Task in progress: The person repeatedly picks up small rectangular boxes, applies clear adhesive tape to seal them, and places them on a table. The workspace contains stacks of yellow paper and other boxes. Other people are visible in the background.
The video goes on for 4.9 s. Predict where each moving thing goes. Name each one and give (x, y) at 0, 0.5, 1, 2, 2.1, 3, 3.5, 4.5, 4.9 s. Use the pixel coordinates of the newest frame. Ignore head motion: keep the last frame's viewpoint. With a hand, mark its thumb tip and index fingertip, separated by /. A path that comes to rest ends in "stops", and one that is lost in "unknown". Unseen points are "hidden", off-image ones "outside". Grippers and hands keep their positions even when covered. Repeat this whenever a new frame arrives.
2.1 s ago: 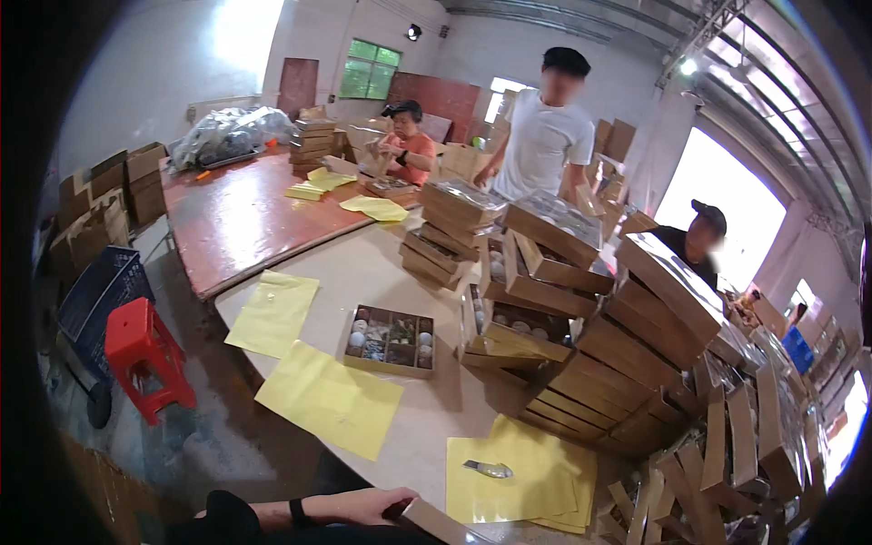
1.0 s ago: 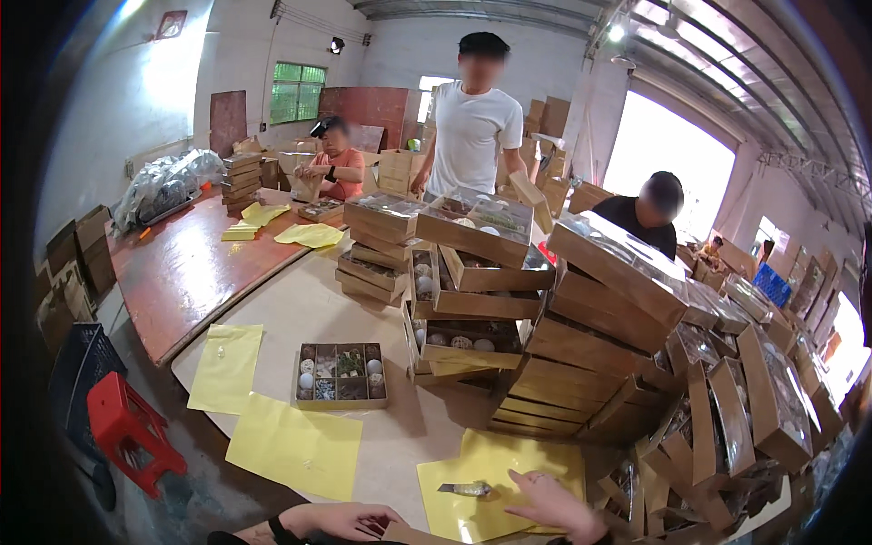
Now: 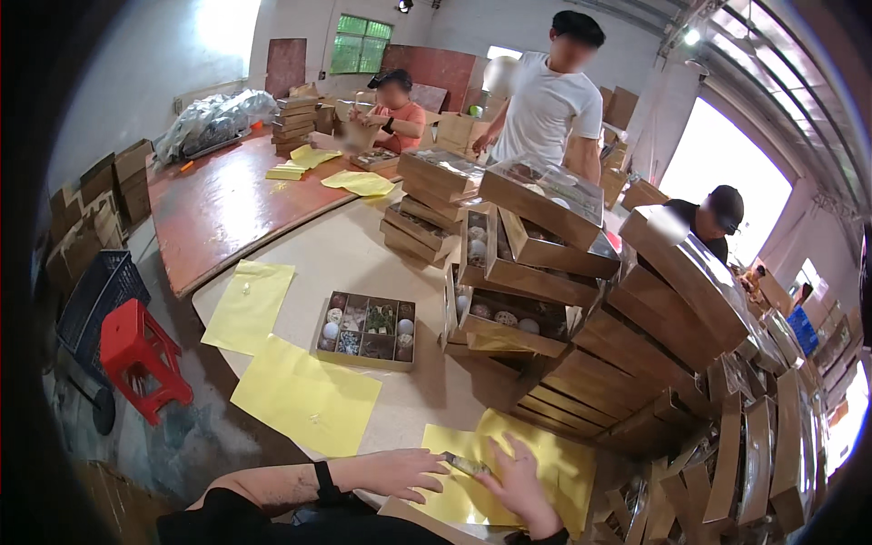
small utility knife: (466, 466) (479, 464) (454, 478) (451, 466) (450, 466) (449, 466) (442, 451) (458, 452) (459, 452)
yellow sticker backing sheet: (470, 477) (465, 464) (448, 455) (435, 451) (435, 452) (435, 463) (432, 467) (430, 458) (420, 452)
left hand: (425, 503)/(441, 490) (420, 486)/(435, 474) (415, 486)/(429, 449) (398, 481)/(410, 452) (402, 481)/(414, 450) (417, 472)/(432, 443) (418, 461)/(445, 424) (411, 446)/(437, 407) (372, 408)/(361, 357)
right hand: (479, 476)/(489, 446) (476, 466)/(479, 457) (458, 485)/(453, 470) (450, 474)/(450, 459) (449, 475)/(449, 460) (440, 472)/(444, 458) (450, 454)/(444, 446) (461, 458)/(459, 447) (466, 455)/(464, 448)

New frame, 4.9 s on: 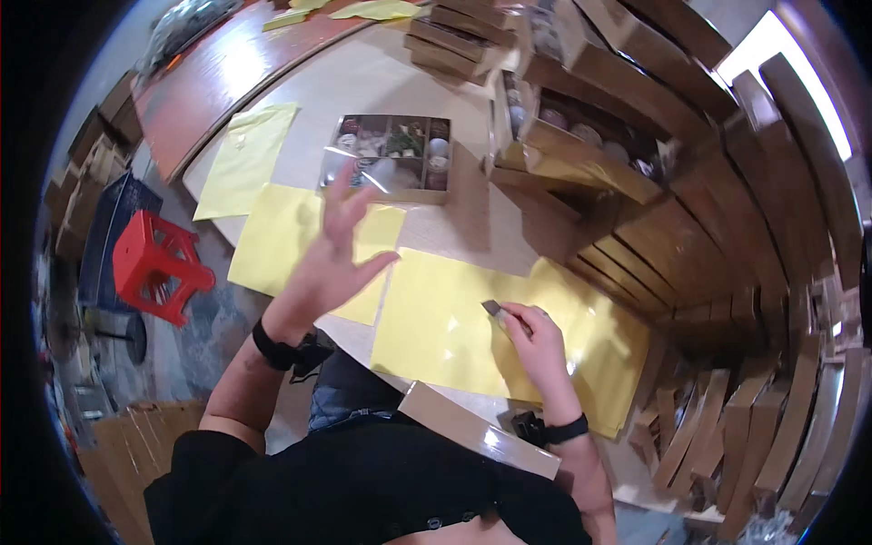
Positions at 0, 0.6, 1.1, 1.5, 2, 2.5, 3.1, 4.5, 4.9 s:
small utility knife: (501, 315) (451, 276) (446, 269) (440, 273) (431, 271) (432, 272) hidden (443, 304) (443, 304)
yellow sticker backing sheet: (456, 324) (466, 358) stops
left hand: (394, 260)/(375, 191) (392, 329)/(376, 265) (407, 269)/(431, 227) (404, 270)/(422, 214) (403, 266)/(429, 224) (386, 240)/(405, 208) (470, 275)/(406, 62) (453, 378)/(372, 177) (453, 372)/(370, 185)
right hand: (509, 319)/(507, 309) (470, 291)/(459, 269) (453, 281)/(444, 262) (452, 283)/(440, 261) (441, 284)/(431, 260) (440, 286)/(434, 261) (500, 371)/(554, 260) (543, 332)/(515, 322) (515, 351)/(518, 327)

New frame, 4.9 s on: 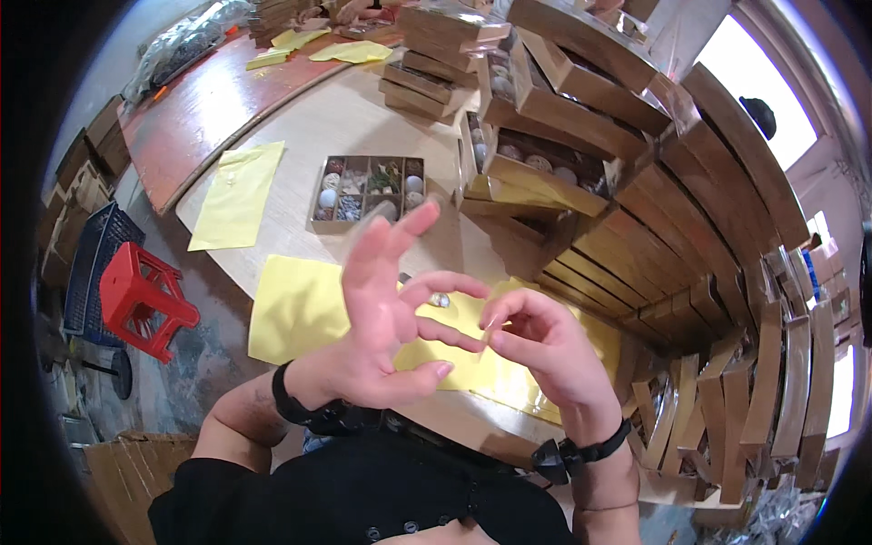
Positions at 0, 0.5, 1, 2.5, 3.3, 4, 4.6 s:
clear round sticker: (485, 341) (502, 340) (493, 358) (483, 356) (520, 328) (510, 325) (535, 327)
left hand: (440, 361)/(379, 204) (428, 321)/(341, 181) (443, 335)/(388, 169) (442, 339)/(440, 195) (505, 324)/(454, 181) (503, 321)/(463, 192) (463, 314)/(449, 187)
right hand: (490, 341)/(491, 322) (520, 336)/(536, 329) (497, 361)/(515, 349) (504, 347)/(513, 336) (522, 333)/(539, 327) (520, 330)/(534, 326) (540, 334)/(548, 334)

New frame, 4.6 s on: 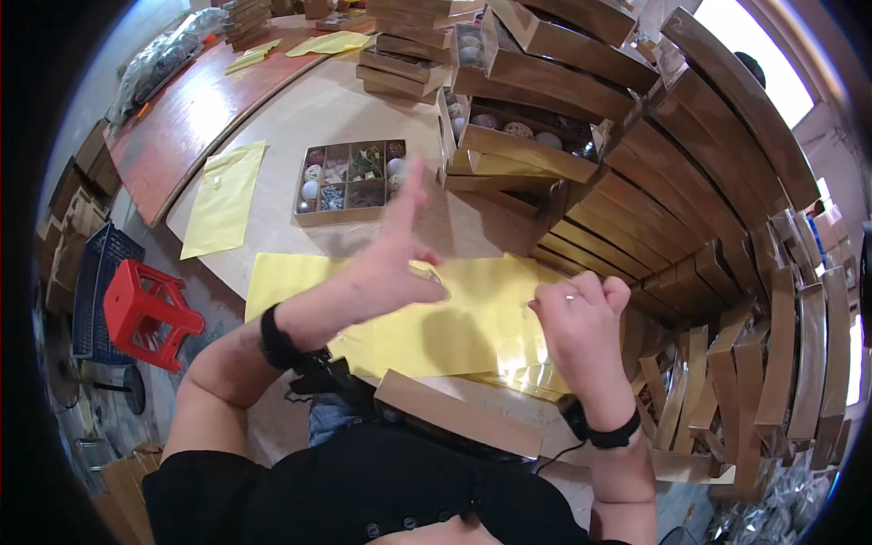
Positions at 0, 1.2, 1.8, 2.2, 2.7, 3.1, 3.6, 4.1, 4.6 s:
clear round sticker: (525, 304) (503, 315) (518, 327) (512, 323) (496, 329) (522, 327) (514, 328) (502, 332) (496, 353)
left hand: (445, 296)/(420, 165) (484, 311)/(449, 179) (477, 320)/(418, 161) (493, 324)/(443, 170) (475, 319)/(456, 171) (463, 291)/(406, 136) (496, 321)/(453, 162) (471, 315)/(487, 184) (479, 347)/(436, 179)
right hand: (530, 312)/(539, 310) (507, 328)/(523, 315) (529, 335)/(545, 326) (511, 336)/(530, 323) (499, 344)/(515, 328) (531, 338)/(550, 327) (515, 345)/(534, 326) (517, 341)/(528, 323) (510, 360)/(516, 352)

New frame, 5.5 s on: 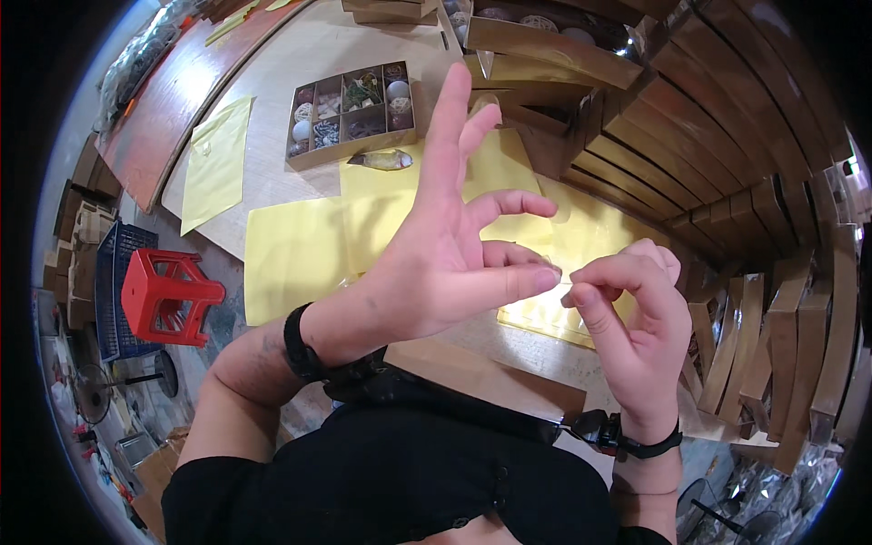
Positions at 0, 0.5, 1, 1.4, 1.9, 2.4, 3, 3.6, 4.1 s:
brown cardboard box with clear lid: (488, 381) (488, 381) (488, 381) (488, 381) (488, 381) (488, 381) (487, 373) (476, 362) (544, 404)
clear round sticker: (563, 283) (619, 258) (482, 226) (398, 245) (404, 257) (497, 184) (510, 350) (495, 356) hidden
left hand: (539, 278)/(454, 75) (519, 247)/(420, 55) (379, 206)/(303, 118) (331, 233)/(266, 181) (339, 243)/(276, 179) (380, 291)/(304, 149) (447, 395)/(418, 258) (454, 390)/(431, 247) (476, 334)/(502, 289)
right hand: (569, 294)/(579, 289) (642, 263)/(648, 263) (495, 226)/(500, 222) (412, 240)/(418, 233) (408, 241)/(434, 224) (520, 186)/(520, 181) (517, 360)/(526, 356) (488, 392)/(510, 354) (572, 452)/(602, 400)

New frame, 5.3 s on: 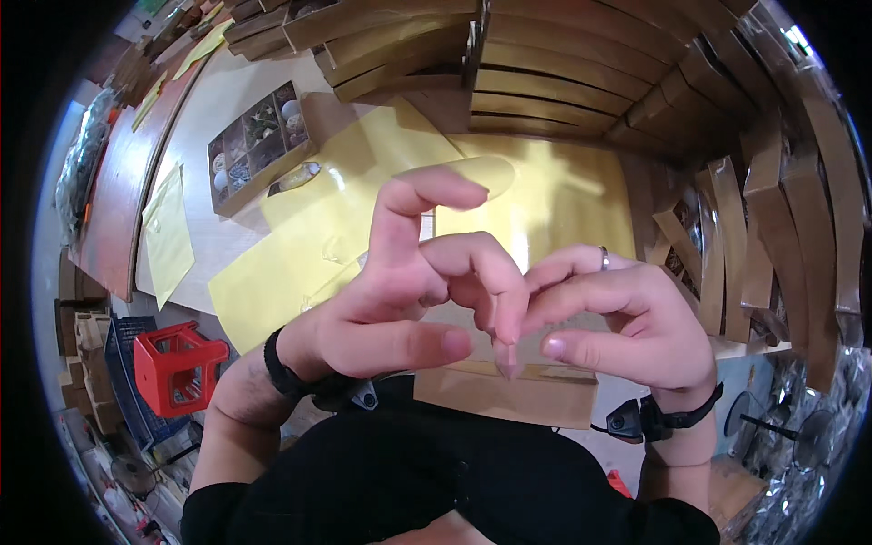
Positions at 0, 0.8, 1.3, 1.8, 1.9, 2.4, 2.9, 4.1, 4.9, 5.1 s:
brown cardboard box with clear lid: (504, 394) (504, 394) (509, 390) (508, 388) (511, 390) (555, 375) (486, 380) (516, 361) (479, 364) (485, 363)
left hand: (460, 343)/(470, 168) (475, 298)/(422, 140) (484, 368)/(492, 239) (484, 362)/(507, 239) (497, 372)/(499, 245) (447, 425)/(455, 286) (444, 400)/(452, 351) (487, 440)/(458, 355) (464, 361)/(453, 337) (478, 350)/(468, 317)
right hand: (557, 352)/(522, 330) (588, 302)/(597, 282) (523, 457)/(546, 348) (516, 444)/(552, 362) (513, 446)/(550, 366) (653, 421)/(648, 352) (522, 427)/(560, 349) (517, 388)/(522, 314) (538, 424)/(582, 253) (523, 434)/(574, 260)

